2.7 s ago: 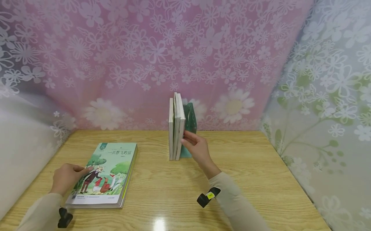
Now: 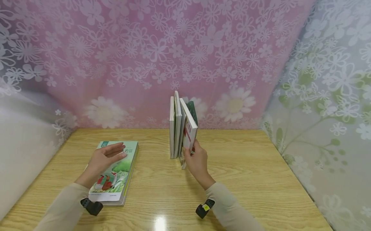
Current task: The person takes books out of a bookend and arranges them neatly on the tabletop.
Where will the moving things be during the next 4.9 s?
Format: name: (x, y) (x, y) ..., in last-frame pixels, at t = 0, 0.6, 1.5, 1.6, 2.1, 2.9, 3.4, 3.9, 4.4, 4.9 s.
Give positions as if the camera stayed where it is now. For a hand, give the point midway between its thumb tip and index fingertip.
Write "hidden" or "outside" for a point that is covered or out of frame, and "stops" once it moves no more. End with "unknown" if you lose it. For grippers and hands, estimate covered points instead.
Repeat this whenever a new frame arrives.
white and pink JINGDIAN book: (188, 132) (194, 138) (201, 149) (202, 151) (203, 160) (195, 166) (190, 167) (188, 168) (185, 167) (177, 167)
left hand: (129, 148) (139, 148) (151, 152) (152, 152) (158, 151) (172, 150) (175, 155) (174, 159) (172, 161) (164, 163)
right hand: (191, 143) (200, 147) (212, 158) (214, 159) (217, 166) (214, 168) (211, 168) (210, 169) (208, 167) (214, 154)

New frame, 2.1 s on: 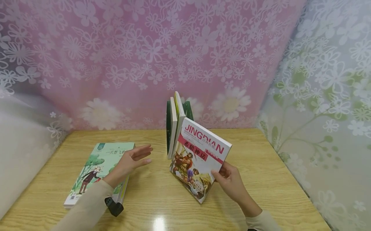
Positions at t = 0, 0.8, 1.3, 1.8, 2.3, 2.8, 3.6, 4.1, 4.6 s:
white and pink JINGDIAN book: (199, 159) (191, 166) (187, 166) (185, 168) (182, 167) (174, 167) (138, 167) (114, 168) (109, 170)
left hand: (155, 152) (169, 150) (171, 155) (171, 159) (169, 162) (160, 163) (124, 165) (101, 169) unknown
right hand: (214, 165) (211, 167) (207, 167) (206, 168) (205, 166) (210, 153) (202, 140) (194, 134) (188, 132)

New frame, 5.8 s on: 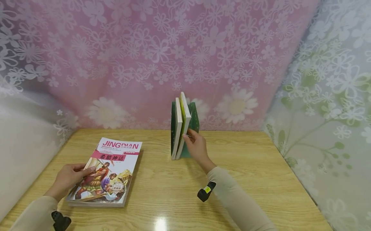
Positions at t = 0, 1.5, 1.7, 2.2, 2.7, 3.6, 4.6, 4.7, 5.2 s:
yellow book: (185, 124) (188, 127) (188, 128) (188, 128) (190, 134) (199, 144) (205, 158) stops
left hand: (96, 165) (93, 167) (93, 167) (91, 162) (96, 155) (110, 143) (130, 134) (131, 133) (143, 129)
right hand: (189, 131) (190, 139) (190, 140) (189, 142) (192, 145) (205, 154) (215, 167) stops

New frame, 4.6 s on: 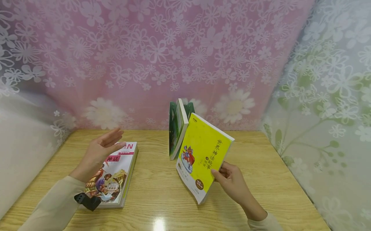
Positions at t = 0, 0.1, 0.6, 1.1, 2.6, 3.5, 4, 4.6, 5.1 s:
yellow book: (203, 157) (204, 157) (201, 158) (194, 157) (180, 161) (171, 159) (150, 159) (123, 160) (105, 164)
left hand: (127, 134) (129, 133) (141, 129) (154, 132) (170, 152) (160, 154) (139, 155) (111, 158) (94, 160)
right hand: (213, 167) (214, 167) (213, 169) (209, 167) (200, 164) (201, 157) (200, 151) (192, 146) (187, 142)

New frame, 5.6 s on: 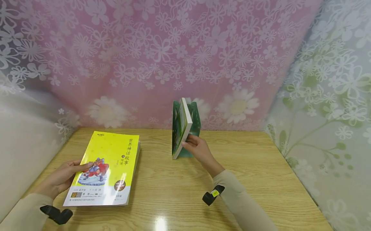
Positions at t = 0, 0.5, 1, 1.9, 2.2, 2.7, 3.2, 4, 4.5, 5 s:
green illustrated book with white title label: (184, 127) (184, 127) (184, 127) (184, 127) (184, 127) (184, 127) (185, 130) (189, 138) (192, 145) (193, 153)
right hand: (188, 138) (187, 137) (186, 137) (185, 137) (183, 136) (186, 137) (187, 140) (194, 147) (200, 152) (205, 156)

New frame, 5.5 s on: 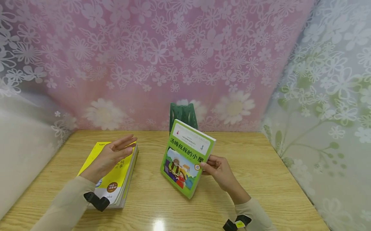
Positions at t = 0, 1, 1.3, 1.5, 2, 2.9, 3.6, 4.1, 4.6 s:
green illustrated book with white title label: (187, 158) (174, 164) (170, 164) (170, 165) (169, 165) (148, 160) (113, 160) (99, 166) hidden
left hand: (137, 141) (158, 149) (164, 156) (164, 158) (160, 157) (140, 153) (104, 154) (90, 160) unknown
right hand: (202, 159) (193, 163) (190, 162) (190, 162) (191, 162) (194, 161) (213, 153) (223, 146) (228, 142)

